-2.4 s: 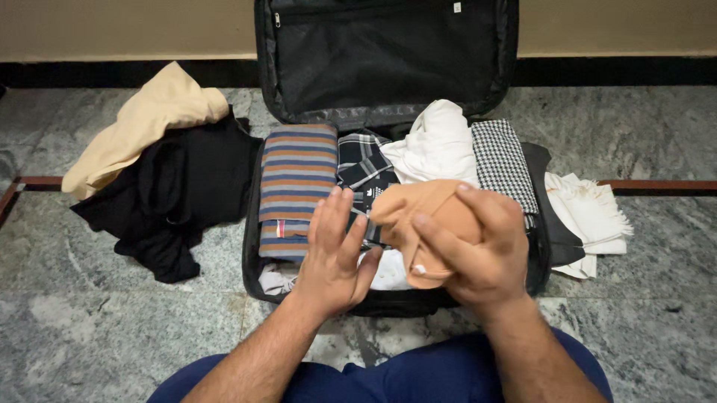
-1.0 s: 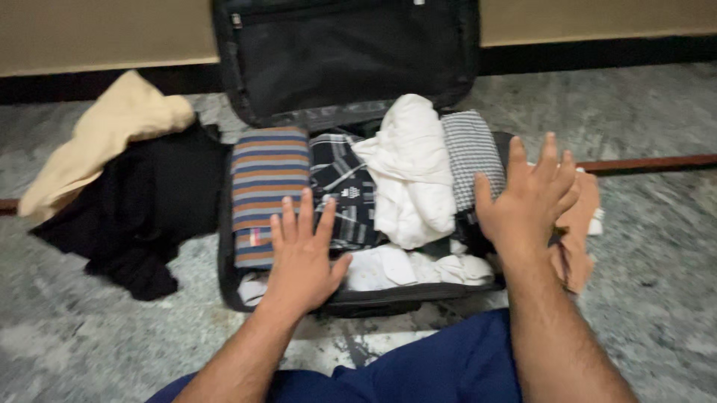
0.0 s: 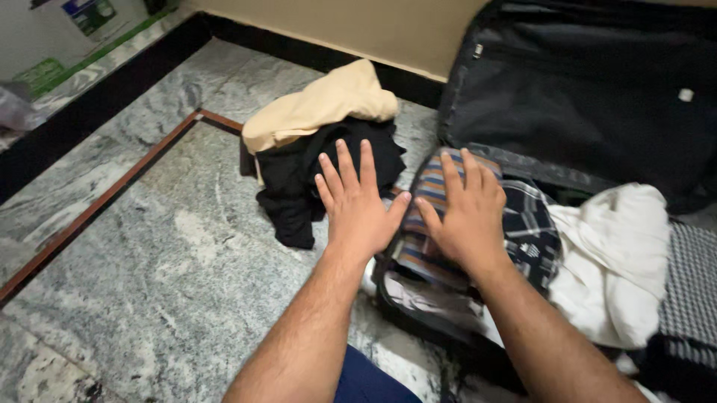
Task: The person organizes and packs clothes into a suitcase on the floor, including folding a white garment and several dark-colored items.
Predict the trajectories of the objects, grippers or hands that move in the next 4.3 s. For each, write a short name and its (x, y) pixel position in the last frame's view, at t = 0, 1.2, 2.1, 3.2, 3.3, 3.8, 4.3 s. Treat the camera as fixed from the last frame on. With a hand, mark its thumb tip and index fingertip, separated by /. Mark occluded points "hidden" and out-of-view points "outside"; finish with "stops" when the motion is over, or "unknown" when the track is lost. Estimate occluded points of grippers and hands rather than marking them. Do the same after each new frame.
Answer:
black pleated garment: (361, 151) (361, 151) (361, 151) (361, 151) (339, 148) (332, 137) (462, 200)
left hand: (409, 197)/(365, 140) (355, 188)/(320, 148) (346, 192)/(317, 161) (353, 189)/(315, 159) (352, 183)/(327, 146) (355, 158)/(299, 139) (461, 240)/(473, 181)
right hand: (420, 203)/(447, 156) (357, 188)/(360, 139) (364, 193)/(359, 147) (359, 168)/(380, 119) (354, 173)/(369, 135) (364, 161)/(358, 141) (521, 238)/(550, 234)

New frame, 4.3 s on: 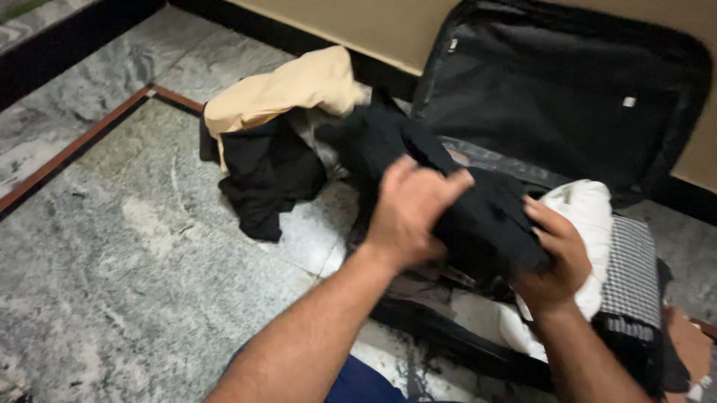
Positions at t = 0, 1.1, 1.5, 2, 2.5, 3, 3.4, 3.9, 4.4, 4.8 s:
black pleated garment: (448, 196) (516, 274) (511, 285) (545, 281) (575, 274) stops
left hand: (445, 237)/(461, 177) (531, 389)/(545, 306) (519, 295)/(492, 229) (456, 237)/(439, 234) (500, 276)/(510, 238) (499, 295)/(498, 241) (503, 287)/(501, 238) stops
right hand: (505, 234)/(533, 230) (582, 300)/(592, 267) (641, 298)/(647, 275) (683, 297)/outside (504, 278)/(523, 239) (588, 272)/(648, 250) (510, 279)/(541, 241) (557, 271)/(618, 244) (495, 286)/(532, 245) (560, 278)/(616, 246)

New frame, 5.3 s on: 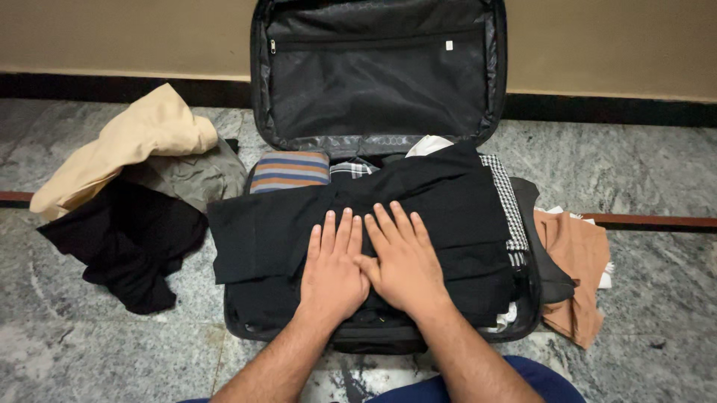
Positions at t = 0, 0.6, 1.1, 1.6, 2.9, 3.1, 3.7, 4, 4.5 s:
right hand: (354, 259)/(368, 214) (400, 236)/(433, 190) (389, 245)/(403, 202) (363, 274)/(369, 226) (395, 242)/(408, 198) (420, 225)/(445, 182) (329, 223)/(341, 179) (362, 211)/(383, 165) (365, 204)/(382, 156)

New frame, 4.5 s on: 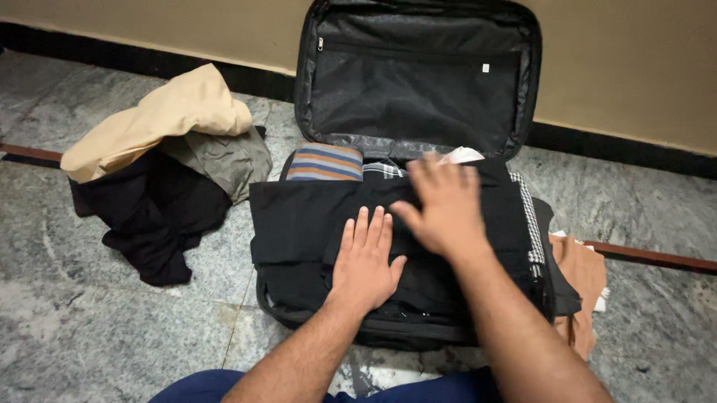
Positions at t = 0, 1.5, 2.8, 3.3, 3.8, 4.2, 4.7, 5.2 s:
right hand: (397, 207)/(418, 164) (460, 186)/(496, 158) (421, 269)/(426, 224) (407, 281)/(413, 235) (421, 299)/(413, 252) (500, 296)/(504, 231) (394, 298)/(395, 229) (476, 314)/(442, 238)

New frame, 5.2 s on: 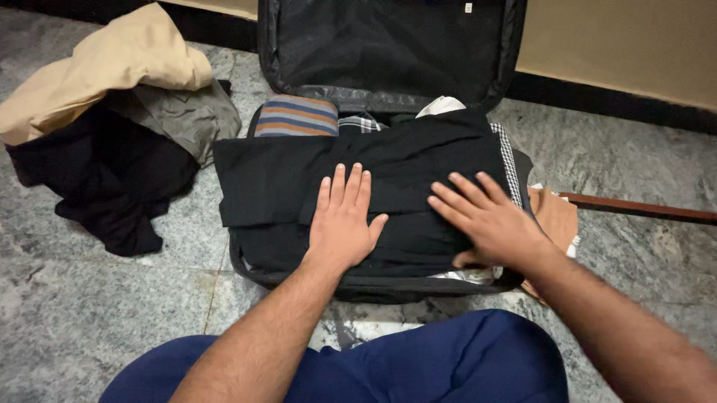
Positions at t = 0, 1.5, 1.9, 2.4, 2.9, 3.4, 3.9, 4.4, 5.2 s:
black pleated garment: (365, 194) (365, 194) (365, 194) (371, 200) (381, 199) (428, 196) (424, 200) stops
left hand: (384, 218)/(365, 172) (385, 215)/(364, 168) (383, 215)/(361, 168) (382, 212)/(360, 167) (383, 216)/(363, 167) (413, 224)/(391, 172) (382, 192)/(351, 139) (313, 162)/(299, 139) (271, 146)/(300, 141)
right hand: (458, 269)/(425, 195) (453, 190)/(492, 155) (473, 179)/(508, 163) (480, 187)/(485, 183) (491, 191)/(500, 177) (554, 173)/(551, 151) (438, 189)/(466, 143) (349, 174)/(377, 137) (330, 173)/(354, 133)

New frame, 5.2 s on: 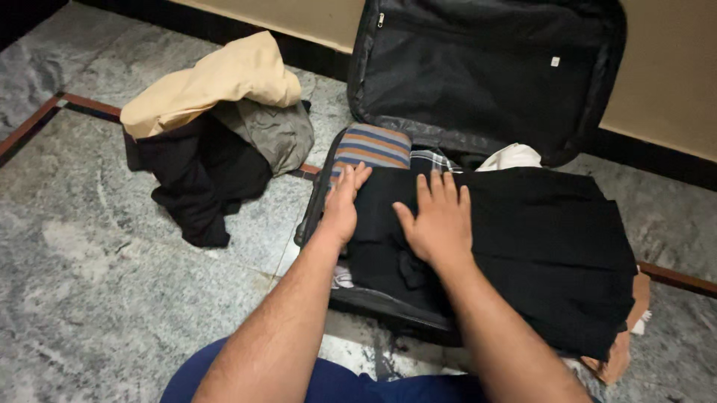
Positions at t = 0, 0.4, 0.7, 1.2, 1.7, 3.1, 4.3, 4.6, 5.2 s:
black pleated garment: (491, 249) (491, 249) (491, 249) (491, 249) (491, 249) (474, 252) (424, 242) stops
left hand: (344, 169)/(369, 167) (364, 181)/(373, 168) (393, 210)/(371, 167) (391, 211)/(369, 169) (397, 215)/(379, 171) (466, 319)/(482, 268) (412, 237)/(407, 184) (412, 232)/(383, 182) (402, 235)/(386, 184)
right hand: (397, 204)/(426, 170) (356, 266)/(362, 210) (401, 300)/(373, 281) (405, 293)/(382, 265) (581, 276)/(599, 262) (563, 293)/(573, 258) (382, 317)/(380, 267) (427, 310)/(411, 284) (348, 230)/(358, 182)

